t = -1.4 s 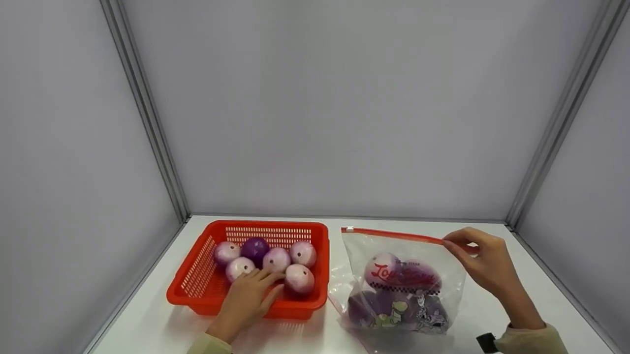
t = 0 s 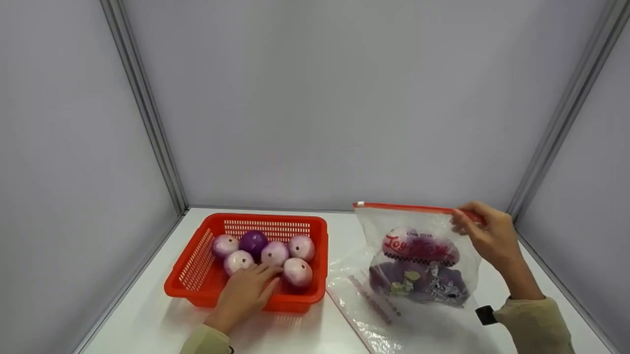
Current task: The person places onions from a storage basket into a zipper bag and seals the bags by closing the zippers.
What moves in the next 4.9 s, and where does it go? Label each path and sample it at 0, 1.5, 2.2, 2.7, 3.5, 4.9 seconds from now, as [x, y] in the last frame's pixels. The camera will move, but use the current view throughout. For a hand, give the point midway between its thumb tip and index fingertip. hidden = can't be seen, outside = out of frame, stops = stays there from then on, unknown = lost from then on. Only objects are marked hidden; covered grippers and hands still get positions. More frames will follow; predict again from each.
cartoon-printed red-zipper bag of onions: [417, 258] [478, 243] [473, 245] [472, 246] [476, 251] [480, 253]
right hand: [451, 212] [531, 230] [519, 244] [519, 247] [535, 265] [476, 233]

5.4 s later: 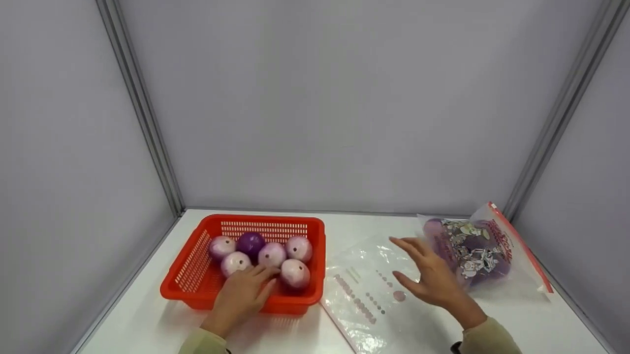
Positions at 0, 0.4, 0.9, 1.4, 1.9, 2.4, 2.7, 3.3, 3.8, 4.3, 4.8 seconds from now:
clear bag with pale pink zipper: [379, 291] [379, 291] [379, 291] [379, 291] [379, 290] [379, 289] [378, 288] [370, 285] [346, 259] [349, 245] [340, 243]
left hand: [280, 271] [280, 272] [280, 272] [281, 272] [280, 273] [280, 272] [280, 273] [278, 273] [278, 248] [277, 248] [287, 247]
right hand: [392, 253] [361, 276] [341, 300] [336, 313] [337, 316] [335, 316] [337, 315] [342, 305] [351, 257] [356, 241] [349, 240]

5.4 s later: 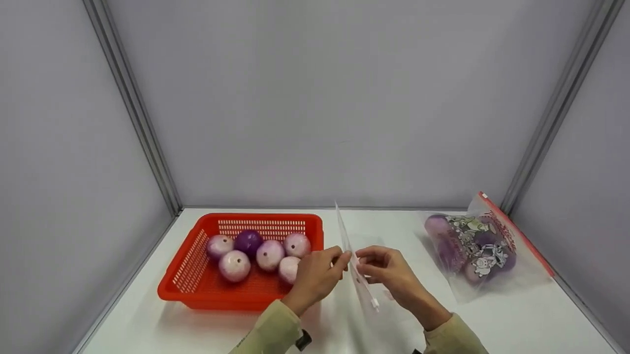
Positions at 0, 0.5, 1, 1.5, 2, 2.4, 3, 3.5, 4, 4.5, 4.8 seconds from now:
clear bag with pale pink zipper: [362, 265] [356, 263] [360, 251] [362, 259] [374, 266] stops
pale purple onion: [291, 270] [291, 270] [291, 270] [291, 270] [291, 270] [294, 271] [291, 278] [292, 268] [309, 249] [333, 249] [350, 253]
left hand: [349, 258] [352, 263] [321, 258] [321, 256] [306, 255] [300, 262] [301, 266] [300, 260] [315, 247] [336, 248] [352, 253]
right hand: [356, 260] [353, 260] [394, 252] [386, 253] [380, 254] stops

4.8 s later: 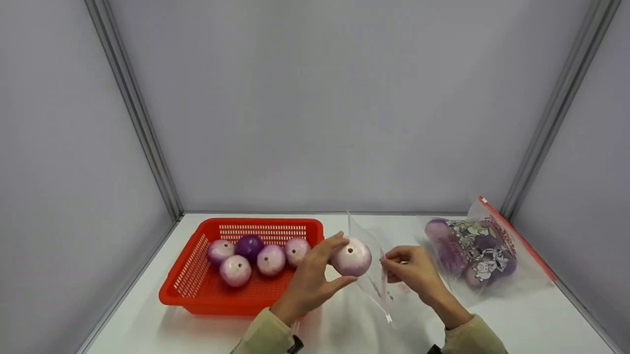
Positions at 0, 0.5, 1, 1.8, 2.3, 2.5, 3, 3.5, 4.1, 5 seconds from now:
pale purple onion: [350, 258] [355, 261] [356, 264] [372, 267] stops
pale purple onion: [235, 270] [235, 270] [235, 270] [235, 270] [237, 271] [237, 271] [237, 277] [237, 278] [270, 256] [334, 261]
left hand: [353, 257] [359, 261] [360, 263] [320, 248] [254, 248] [247, 256] [246, 270] [247, 271] [278, 253] [336, 258]

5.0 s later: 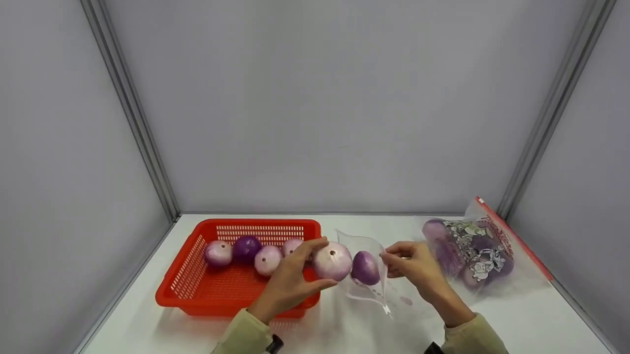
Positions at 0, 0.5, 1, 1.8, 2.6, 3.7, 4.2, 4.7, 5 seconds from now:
pale purple onion: [332, 262] [344, 266] [364, 282] stops
pale purple onion: [269, 261] [269, 261] [269, 261] [269, 261] [269, 261] [271, 266] [276, 254] [309, 230] [319, 236]
left hand: [333, 259] [349, 265] [348, 268] [300, 236] [279, 238] [279, 263] [286, 248] [315, 227] [325, 233]

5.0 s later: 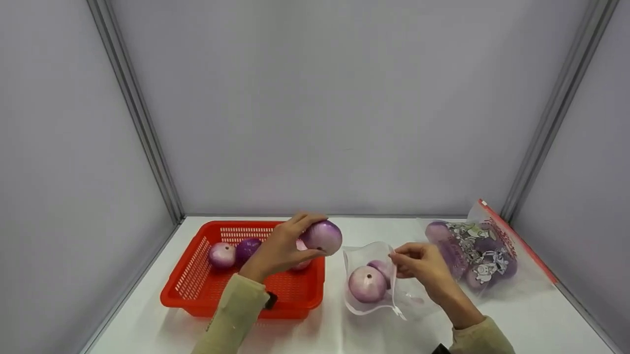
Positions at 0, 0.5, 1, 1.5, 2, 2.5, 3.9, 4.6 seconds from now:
pale purple onion: [322, 238] [345, 255] [357, 266] [363, 267] [368, 263] [372, 260] stops
left hand: [328, 235] [349, 251] [361, 262] [364, 261] [357, 265] [324, 243] [301, 246] [303, 259]

